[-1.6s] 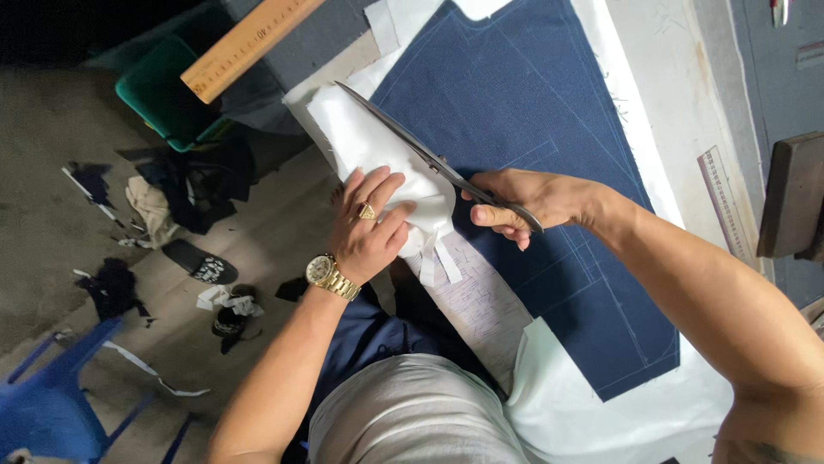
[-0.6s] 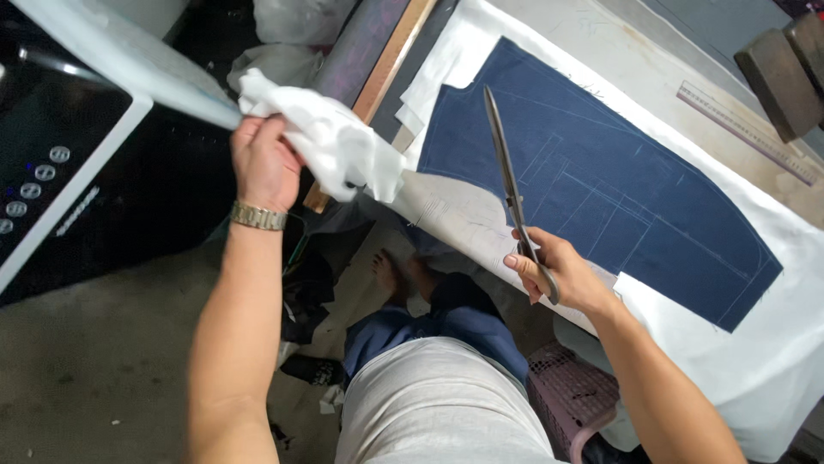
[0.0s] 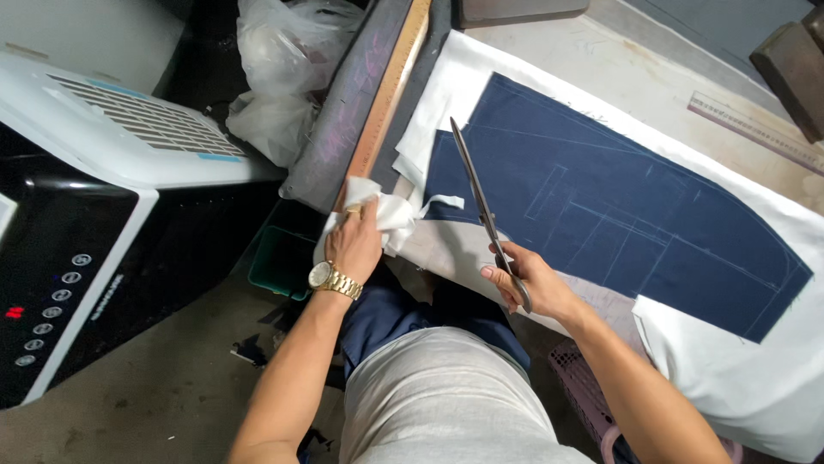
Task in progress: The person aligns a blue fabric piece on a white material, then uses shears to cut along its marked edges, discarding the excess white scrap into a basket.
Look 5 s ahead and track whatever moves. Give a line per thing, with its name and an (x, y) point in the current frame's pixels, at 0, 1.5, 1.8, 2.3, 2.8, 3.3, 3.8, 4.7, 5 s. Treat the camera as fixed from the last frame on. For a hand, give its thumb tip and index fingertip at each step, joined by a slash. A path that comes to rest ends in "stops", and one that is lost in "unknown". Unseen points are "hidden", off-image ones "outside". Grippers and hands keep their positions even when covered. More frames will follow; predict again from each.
large tailor's shears: (489, 226) (461, 220) (465, 215) (456, 256) (458, 304) (441, 305) (420, 284) (418, 274) (419, 270)
large white fabric scrap: (384, 217) (292, 28) (277, 61) hidden hidden hidden hidden hidden hidden
left hand: (376, 231)/(373, 201) (318, 63)/(316, 79) (292, 42)/(297, 60) (314, 84)/(309, 86) (368, 165)/(373, 170) (393, 202)/(397, 202) (412, 201)/(409, 192) (411, 200)/(410, 184) (414, 203)/(419, 166)
right hand: (483, 271)/(486, 254) (431, 241)/(441, 243) (434, 237)/(442, 241) (438, 291)/(445, 277) (459, 341)/(453, 359) (441, 338)/(433, 365) (407, 323)/(403, 332) (398, 319)/(397, 332) (400, 311)/(401, 328)

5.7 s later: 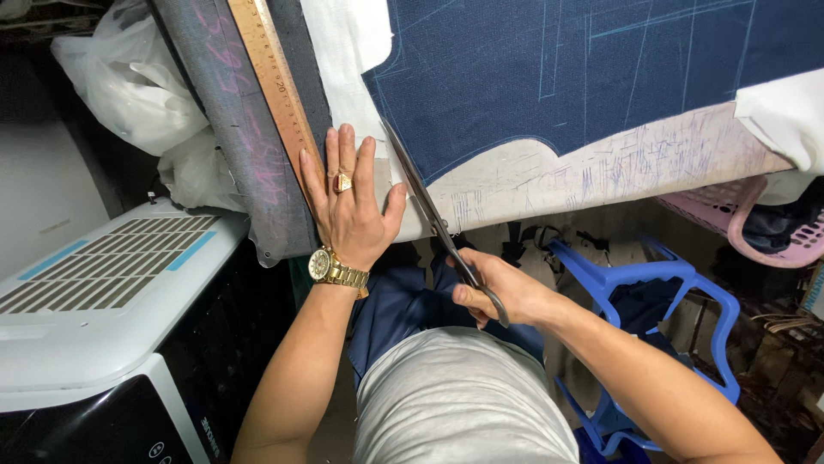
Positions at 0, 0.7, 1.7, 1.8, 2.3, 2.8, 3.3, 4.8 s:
large tailor's shears: (439, 226) (419, 193) (460, 232) (468, 241) (483, 260) (473, 279) (352, 185) (258, 175)
left hand: (400, 182)/(370, 138) (398, 180)/(368, 136) (347, 161)/(357, 144) (357, 159)/(369, 131) (323, 123)/(330, 120) (374, 139)/(370, 148) (384, 212)/(376, 198) (212, 257)/(223, 235)
right hand: (445, 290)/(446, 284) (424, 251)/(430, 253) (481, 279)/(488, 296) (485, 288)/(496, 299) (505, 330)/(517, 322) (491, 366)/(486, 348) (352, 303)/(362, 246) (366, 138)/(373, 121)

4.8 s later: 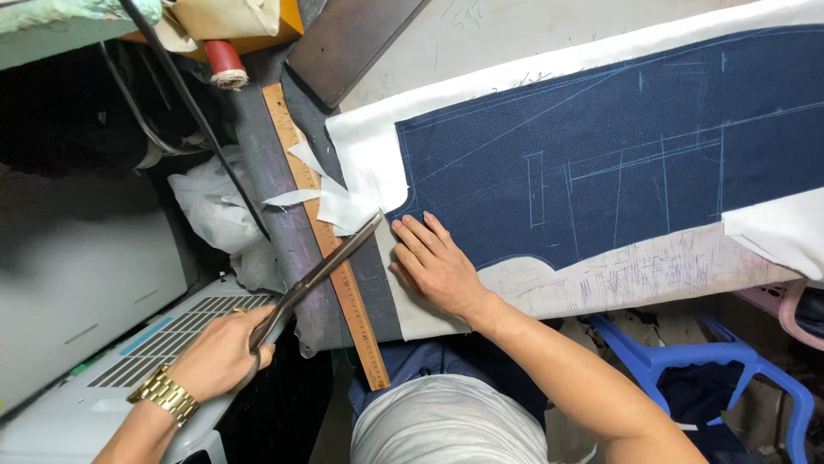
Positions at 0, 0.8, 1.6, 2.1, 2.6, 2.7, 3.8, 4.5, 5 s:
large tailor's shears: (309, 281) (306, 263) (312, 266) stops
left hand: (269, 350)/(279, 330) (246, 311)/(274, 290) (265, 319)/(282, 289) (265, 319)/(280, 292) (268, 321)/(283, 294) (269, 320)/(283, 293) (265, 310)/(285, 297) (272, 315)/(291, 293) (265, 317)/(286, 309)

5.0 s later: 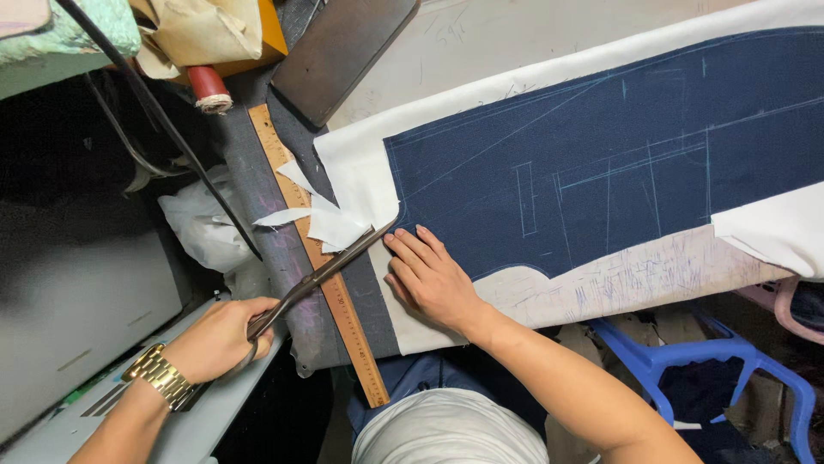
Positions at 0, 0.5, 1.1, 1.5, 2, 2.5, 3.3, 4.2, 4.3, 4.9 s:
large tailor's shears: (309, 284) (310, 287) (305, 292) (300, 311) (424, 287) (392, 341) (366, 314) (360, 297) (362, 294) (381, 298)
small white fabric offcut: (350, 196) (350, 196) (350, 196) (350, 196) (350, 196) (356, 178) (365, 179) (368, 174) stops
left hand: (260, 340)/(281, 331) (272, 340)/(282, 337) (268, 352)/(284, 334) (279, 377)/(300, 345) (367, 292)/(368, 257) (367, 217)/(365, 226) (375, 224)/(377, 214) (378, 222)/(383, 208) stops
right hand: (386, 273)/(393, 262) (386, 272)/(392, 261) (385, 271)/(393, 262) (360, 374)/(348, 365) (399, 372)/(408, 300) (383, 394)/(388, 403) (347, 353)/(344, 365) (328, 328)/(324, 331) (330, 329)/(328, 330) (354, 340)/(353, 337)

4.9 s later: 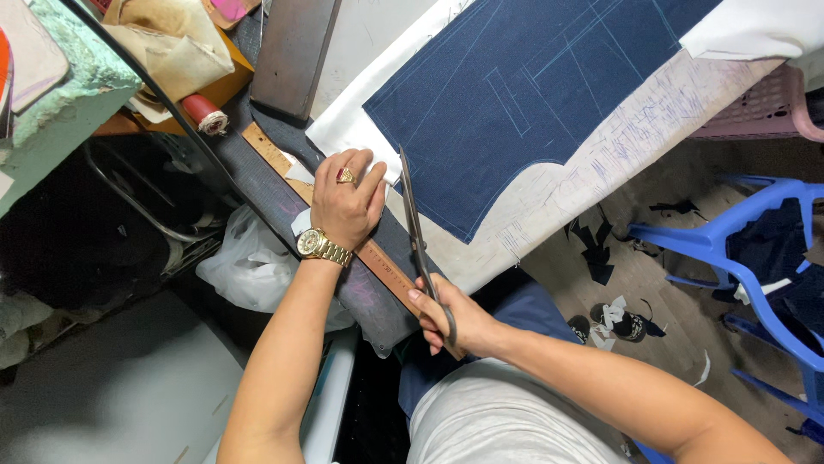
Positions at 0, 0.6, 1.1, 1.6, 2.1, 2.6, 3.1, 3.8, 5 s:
large tailor's shears: (418, 247) (439, 237) (445, 232) (445, 225) (441, 223) (441, 220) (434, 205) (424, 190) (420, 173)
small white fabric offcut: (359, 140) (359, 142) (358, 139) (359, 140) (360, 142) (359, 138) (364, 153) (365, 152) (371, 187)
left hand: (385, 179)/(385, 165) (386, 179)/(386, 167) (383, 177)/(378, 157) (384, 177)/(376, 157) (384, 178)/(376, 157) (380, 174)/(368, 145) (371, 168)/(349, 131) (372, 168)/(349, 130) (348, 188)/(343, 185)
right hand: (411, 292)/(409, 295) (443, 281)/(448, 294) (455, 275)/(461, 290) (459, 264)/(466, 284) (456, 259)/(455, 278) (454, 257)/(465, 278) (447, 241)/(460, 261) (436, 231)/(449, 248) (438, 203)/(449, 226)

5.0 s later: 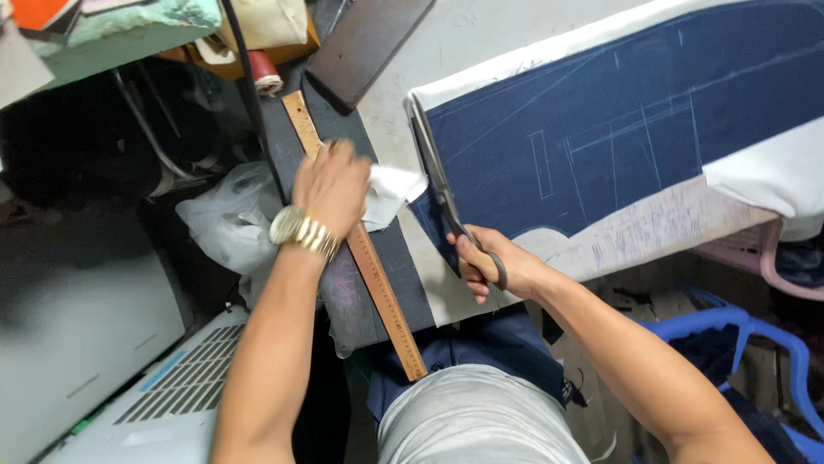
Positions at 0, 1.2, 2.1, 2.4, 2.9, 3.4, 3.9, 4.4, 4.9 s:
large tailor's shears: (445, 200) (677, 294) (737, 268) (699, 268) (634, 244) (619, 223) (710, 268) (746, 264) (746, 262)
left hand: (367, 183)/(363, 178) (497, 363)/(497, 360) (675, 185)/(691, 174) (668, 189)/(686, 163) (669, 172)/(687, 164) (664, 188)/(686, 171) (676, 179)/(702, 170) stops
right hand: (453, 235)/(453, 257) (664, 344)/(662, 342) (755, 308)/(745, 337) (721, 300)/(675, 317) (622, 261)/(594, 265) (603, 229)/(575, 232) (711, 306)/(698, 330) (759, 308)/(756, 329) (767, 308)/(743, 316)

